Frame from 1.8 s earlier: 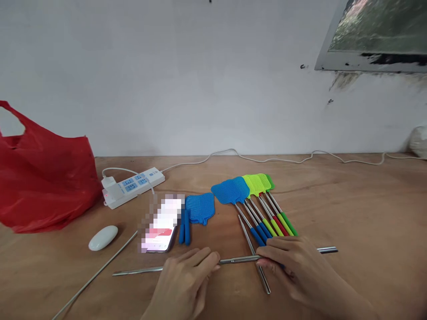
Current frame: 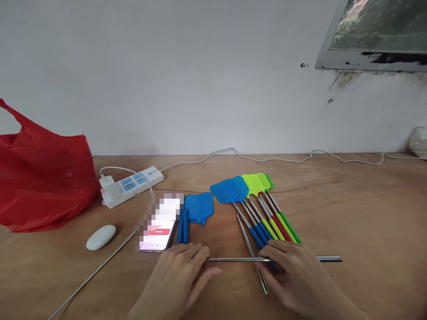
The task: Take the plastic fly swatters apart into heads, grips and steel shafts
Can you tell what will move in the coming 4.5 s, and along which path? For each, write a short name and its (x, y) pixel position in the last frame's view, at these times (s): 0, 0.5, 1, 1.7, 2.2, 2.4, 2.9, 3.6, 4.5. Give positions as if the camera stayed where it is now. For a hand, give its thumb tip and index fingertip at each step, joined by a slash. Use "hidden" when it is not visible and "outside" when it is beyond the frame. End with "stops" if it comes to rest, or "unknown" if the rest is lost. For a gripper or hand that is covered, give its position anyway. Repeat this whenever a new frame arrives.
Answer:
telescopic steel shaft: (247, 260) (236, 257) (239, 256) (241, 273) (236, 285) (237, 281) (255, 231) (246, 202) (250, 257)
left hand: (218, 261)/(205, 271) (208, 262)/(193, 275) (210, 265)/(209, 268) (205, 227)/(213, 226) (195, 225)/(211, 223) (196, 223)/(212, 222) (200, 220)/(205, 208) (200, 216)/(209, 213) (199, 217)/(207, 218)
right hand: (263, 258)/(265, 269) (266, 252)/(270, 263) (262, 248)/(270, 264) (252, 272)/(250, 282) (252, 278)/(248, 288) (247, 278)/(246, 287) (260, 236)/(264, 246) (245, 203)/(245, 211) (240, 238)/(234, 224)

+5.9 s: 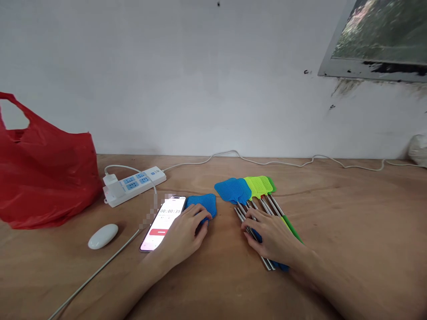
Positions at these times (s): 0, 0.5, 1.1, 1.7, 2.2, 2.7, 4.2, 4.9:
blue plastic swatter head: (227, 190) (225, 191) (222, 192) (219, 173) (204, 191) (209, 188) (199, 203) (217, 215)
telescopic steel shaft: (244, 211) (245, 216) (245, 220) (247, 205) (237, 220) (240, 216) (243, 218) (270, 230)
blue swatter grip: (257, 235) (260, 231) (258, 235) (260, 222) (255, 234) (258, 230) (265, 229) (303, 239)
left hand: (206, 221)/(213, 222) (205, 221)/(212, 223) (220, 247)/(229, 247) (205, 220)/(211, 225) (206, 222)/(212, 226) (205, 221)/(211, 226) (200, 204)/(190, 186) (211, 213)/(205, 222)
right hand: (249, 231)/(244, 231) (253, 223)/(252, 224) (252, 228)/(258, 231) (247, 216)/(247, 216) (249, 230)/(252, 231) (254, 227)/(255, 228) (250, 221)/(250, 227) (247, 226)/(244, 227)

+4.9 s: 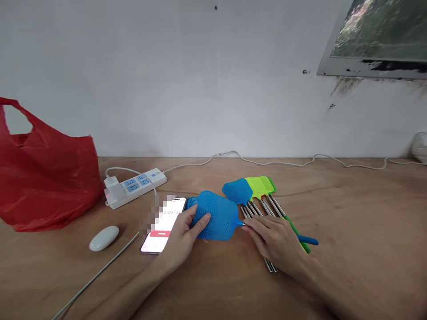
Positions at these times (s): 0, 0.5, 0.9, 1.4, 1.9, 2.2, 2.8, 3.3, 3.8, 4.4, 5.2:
blue plastic swatter head: (216, 216) (202, 206) (200, 206) (206, 204) (212, 212) (211, 213) (208, 205) (203, 203) (208, 202) (210, 205) (206, 206)
telescopic steel shaft: (270, 230) (279, 226) (278, 226) (277, 227) stops
left hand: (211, 214)/(205, 223) (199, 205)/(201, 206) (190, 204)/(202, 203) (216, 226)/(218, 212) (201, 228)/(220, 219) (214, 230)/(220, 220) (196, 224)/(218, 213) (188, 217)/(207, 211) (205, 218)/(205, 213) (206, 226)/(212, 221) (210, 226)/(216, 218)
right hand: (247, 227)/(244, 228) (254, 216)/(251, 218) (254, 216)/(252, 218) (252, 218)/(249, 220) (252, 219)/(248, 220) (252, 218)/(249, 220) (252, 219)/(249, 221) (252, 219)/(250, 221) (252, 219)/(250, 221) (252, 219)/(251, 223) (253, 222)/(252, 226)

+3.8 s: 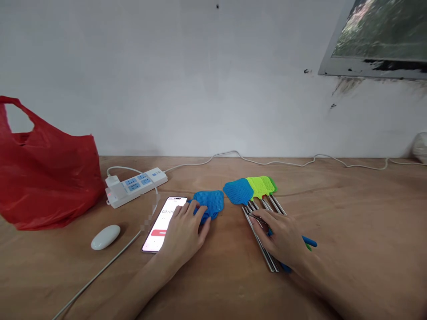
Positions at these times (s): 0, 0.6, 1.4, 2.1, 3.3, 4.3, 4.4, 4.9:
telescopic steel shaft: (278, 228) (277, 228) (277, 227) (264, 225) (256, 223) (247, 239) (249, 240) (248, 256)
blue swatter grip: (306, 239) (304, 239) (304, 237) (296, 230) (293, 230) (306, 234) (308, 234) (321, 254)
left hand: (206, 217)/(206, 213) (207, 225)/(213, 221) (211, 226)/(217, 217) (199, 219)/(204, 209) (208, 218)/(211, 214) (211, 240)/(206, 254) (216, 243)/(209, 257) (222, 255)/(216, 276)
right hand: (253, 219)/(252, 221) (253, 219)/(253, 223) (255, 222)/(254, 226) (249, 224)/(240, 217) (251, 226)/(243, 217) (257, 242)/(261, 249) (254, 244)/(253, 246) (251, 260)/(257, 267)

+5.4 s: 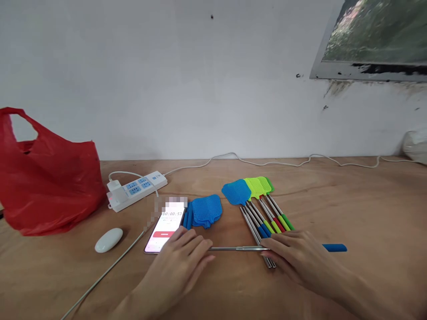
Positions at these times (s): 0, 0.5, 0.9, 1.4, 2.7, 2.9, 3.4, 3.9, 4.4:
telescopic steel shaft: (250, 249) (250, 251) (250, 252) (243, 250) (245, 254) (249, 254) (248, 257) (229, 263) (203, 254)
blue swatter grip: (327, 248) (327, 247) (325, 250) (309, 246) (274, 251) (271, 254) (269, 255) (258, 255) (284, 221)
left hand: (212, 252)/(213, 254) (201, 249)/(203, 268) (204, 252)/(205, 266) (208, 250)/(202, 262) (210, 258)/(201, 272) (208, 257)/(205, 271) (212, 261)/(209, 276) (221, 268)/(216, 276) (195, 254)/(188, 275)
right hand: (265, 252)/(264, 255) (268, 251)/(270, 258) (266, 253)/(270, 263) (259, 251)/(265, 258) (269, 251)/(270, 257) (270, 252)/(268, 259) (268, 253)/(264, 259) (257, 249)/(259, 259) (277, 218)/(278, 225)

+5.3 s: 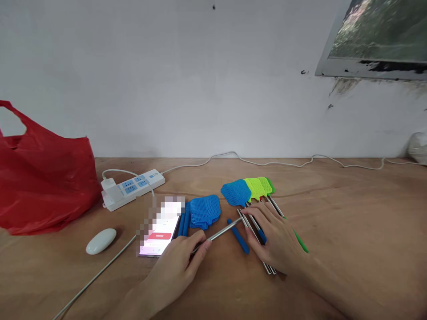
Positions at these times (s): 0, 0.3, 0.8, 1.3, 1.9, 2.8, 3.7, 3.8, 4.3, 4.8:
telescopic steel shaft: (211, 238) (230, 245) (248, 208) (251, 207) (248, 209) (247, 212) (244, 217) (243, 221) (236, 233) (231, 246)
blue swatter grip: (238, 236) (238, 236) (238, 236) (240, 237) (159, 267) hidden (191, 234) (191, 232) (189, 221) (189, 221)
left hand: (209, 241)/(201, 259) (216, 247)/(213, 255) (246, 285)/(252, 248) (249, 272)/(249, 246) (206, 247)/(209, 254) (182, 259)/(197, 257) (194, 209)/(198, 206) (201, 212)/(207, 209) (219, 233)/(216, 239) (212, 242)/(208, 261)
right hand: (250, 227)/(241, 218) (247, 235)/(241, 240) (252, 215)/(253, 223) (255, 214)/(255, 221) (253, 218)/(262, 229) (253, 219)/(256, 229) (251, 224)/(259, 234) (249, 228)/(258, 237) (242, 235)/(246, 238) (243, 248)/(248, 257)

